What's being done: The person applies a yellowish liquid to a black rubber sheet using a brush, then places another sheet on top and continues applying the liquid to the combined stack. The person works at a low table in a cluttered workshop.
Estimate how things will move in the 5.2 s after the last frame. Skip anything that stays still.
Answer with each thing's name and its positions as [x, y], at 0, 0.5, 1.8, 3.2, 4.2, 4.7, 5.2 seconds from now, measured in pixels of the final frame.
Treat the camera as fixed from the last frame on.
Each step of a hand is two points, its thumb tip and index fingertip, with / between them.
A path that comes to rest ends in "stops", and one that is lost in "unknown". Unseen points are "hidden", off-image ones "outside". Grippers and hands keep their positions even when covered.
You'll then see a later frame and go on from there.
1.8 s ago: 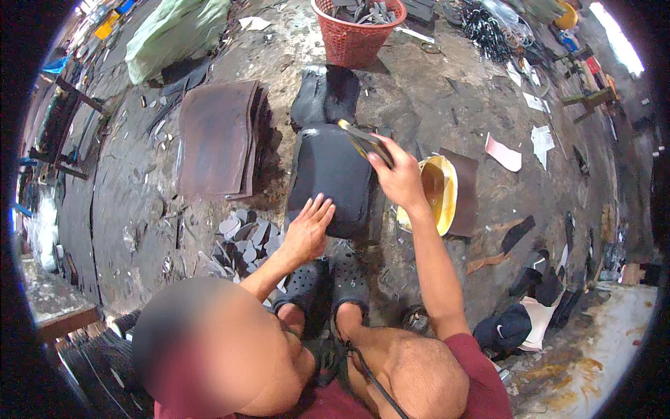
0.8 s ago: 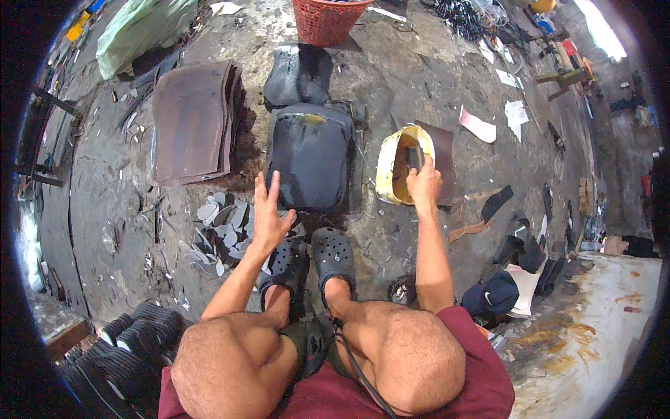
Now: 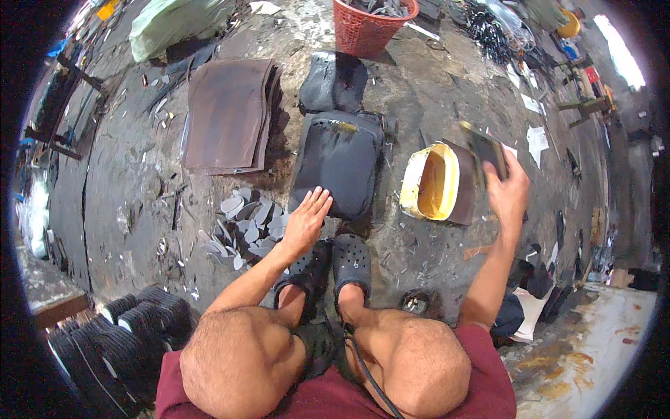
flat glue brush: [485, 149] [366, 142] [288, 209] [337, 122] [377, 174] [357, 203] [356, 146]
left hand: [319, 218]/[331, 198] [323, 225]/[335, 206] [331, 229]/[339, 211] [338, 224]/[350, 207] [330, 218]/[349, 203] [300, 198]/[300, 181] [304, 207]/[299, 193]
right hand: [487, 167]/[497, 151] [373, 143]/[386, 130] [300, 209]/[293, 208] [362, 118]/[345, 113] [385, 181]/[387, 164] [375, 216]/[366, 201] [362, 164]/[350, 151]

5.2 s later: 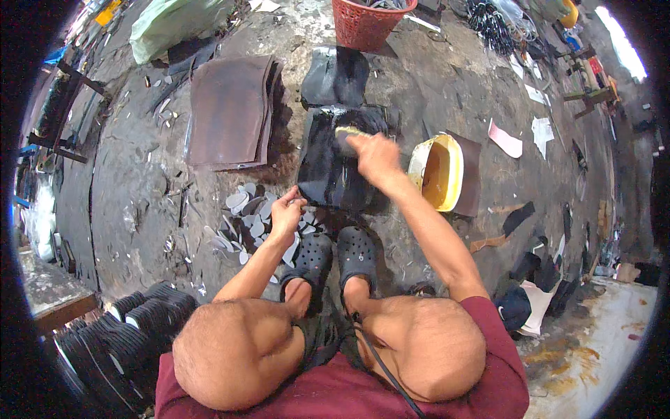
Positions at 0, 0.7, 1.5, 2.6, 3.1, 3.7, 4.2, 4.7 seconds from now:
flat glue brush: [350, 139] [323, 187] [339, 200] [421, 139] [398, 116] [318, 140] [344, 130] [335, 131]
black rubber sheet: [339, 159] [339, 159] [339, 159] [330, 77] stops
left hand: [301, 203]/[296, 189] [299, 207]/[296, 193] [295, 200]/[289, 190] [295, 88]/[292, 79] [320, 114]/[316, 96] [321, 215]/[334, 194] [325, 215]/[337, 193] [326, 213]/[337, 190]
right hand: [356, 157]/[344, 145] [343, 194]/[327, 184] [359, 216]/[353, 196] [414, 152]/[420, 139] [394, 125]/[402, 117] [344, 143]/[333, 130] [359, 131]/[351, 116] [351, 138]/[339, 125]

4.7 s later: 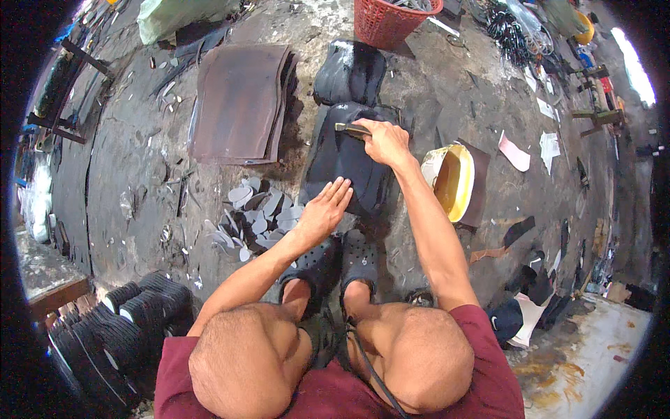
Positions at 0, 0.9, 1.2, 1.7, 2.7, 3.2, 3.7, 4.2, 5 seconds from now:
flat glue brush: [352, 130] [337, 207] [337, 211] [456, 167] [441, 151] [401, 127] [375, 124] [306, 157] [300, 204]
left hand: [335, 213]/[348, 191] [298, 228]/[301, 216] [296, 226]/[299, 214] [322, 213]/[332, 198] [361, 45]/[357, 45] [347, 153]/[354, 138] [326, 219]/[341, 194] [327, 223]/[345, 195] [360, 257]/[373, 242]
right hand: [368, 139]/[357, 124] [350, 220]/[334, 207] [351, 222]/[335, 210] [446, 177]/[452, 162] [441, 155]/[450, 144] [405, 134]/[411, 117] [382, 139]/[392, 127] [326, 158]/[308, 155] [317, 210]/[311, 202]

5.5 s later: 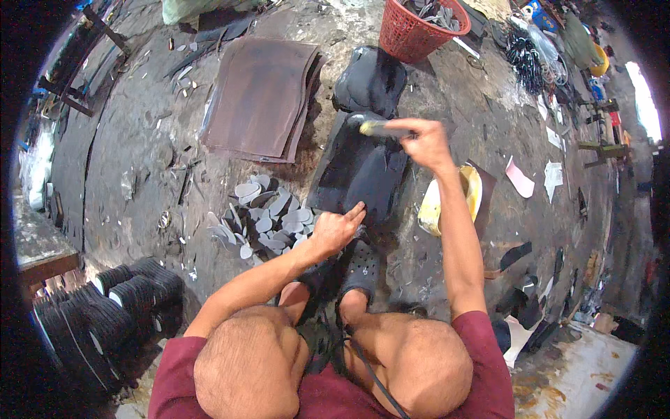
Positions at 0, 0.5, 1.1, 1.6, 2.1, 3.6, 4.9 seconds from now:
flat glue brush: [383, 129] [387, 131] [397, 177] [369, 214] [357, 162] [459, 198] [455, 196]
black rubber sheet: [361, 168] [361, 168] [361, 168] [361, 168] [361, 168] [374, 162] [367, 81]
left hand: [350, 228]/[363, 210] [335, 226]/[355, 210] [336, 223]/[355, 205] [317, 194]/[318, 176] [309, 205]/[307, 188] [351, 165]/[346, 152] [348, 193]/[353, 180]
right hand: [402, 138]/[390, 124] [405, 138]/[392, 129] [408, 185]/[413, 168] [383, 228]/[377, 214] [366, 172]/[354, 161] [451, 207]/[461, 195] [454, 206]/[465, 195]

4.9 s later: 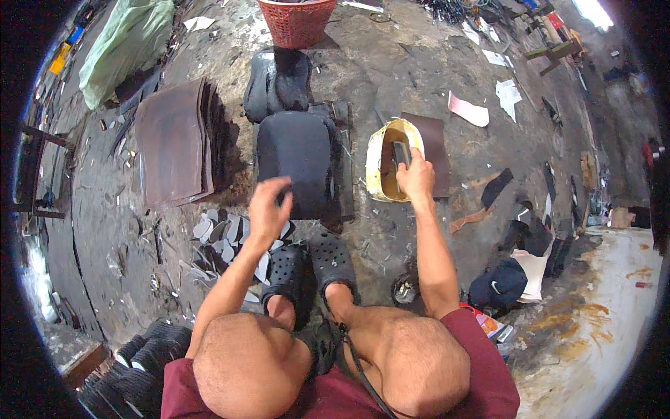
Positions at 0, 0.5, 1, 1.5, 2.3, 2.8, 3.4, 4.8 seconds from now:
flat glue brush: [401, 155] [442, 186] [302, 116] [296, 137] [261, 207] [262, 210] [277, 146] [314, 154]
left hand: [288, 196]/[287, 182] [282, 225]/[292, 207] [287, 226]/[293, 207] [297, 234]/[302, 214] [308, 243]/[312, 218] [326, 260]/[335, 242] [307, 228]/[313, 207] [295, 223]/[302, 203]
right hand: [403, 166]/[412, 150] [462, 191]/[461, 174] [307, 107]/[310, 87] [289, 119]/[288, 99] [275, 198]/[258, 200] [277, 216]/[268, 206] [296, 137]/[276, 139] [326, 161]/[316, 148]

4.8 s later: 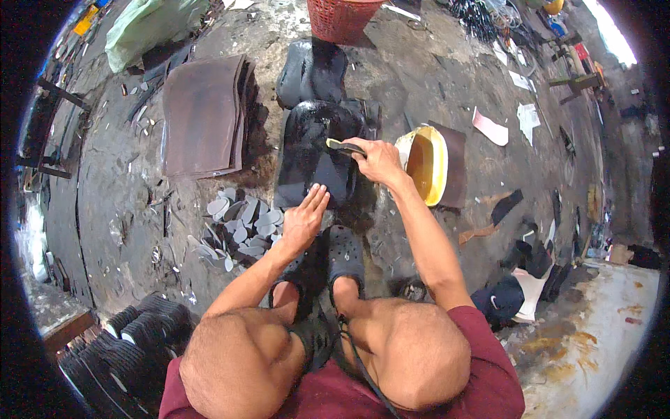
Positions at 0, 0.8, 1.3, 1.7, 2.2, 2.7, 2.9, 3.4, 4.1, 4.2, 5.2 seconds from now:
flat glue brush: [344, 148] [344, 199] [299, 169] [307, 145] [316, 208] [394, 143] [414, 141] [430, 139] [350, 104] [343, 115] [288, 122]
black rubber sheet: [317, 155] [317, 155] [317, 155] [317, 155] [317, 155] [320, 150] [329, 152] [304, 69] stops
left hand: [315, 213]/[326, 194] [303, 211]/[314, 191] [283, 212]/[276, 192] [282, 211]/[280, 193] [281, 209]/[282, 193] [296, 169]/[291, 167] [326, 170]/[310, 161] [287, 78]/[286, 78] [308, 213]/[318, 189] [313, 212]/[323, 190] [316, 215]/[327, 193]
right hand: [356, 156]/[347, 143] [359, 214]/[351, 199] [319, 172]/[307, 166] [323, 153]/[311, 141] [324, 220]/[307, 208] [394, 162]/[398, 142] [412, 154]/[422, 135] [430, 154]/[439, 136] [351, 102]/[356, 93] [344, 109]/[353, 99] [302, 126]/[286, 118]

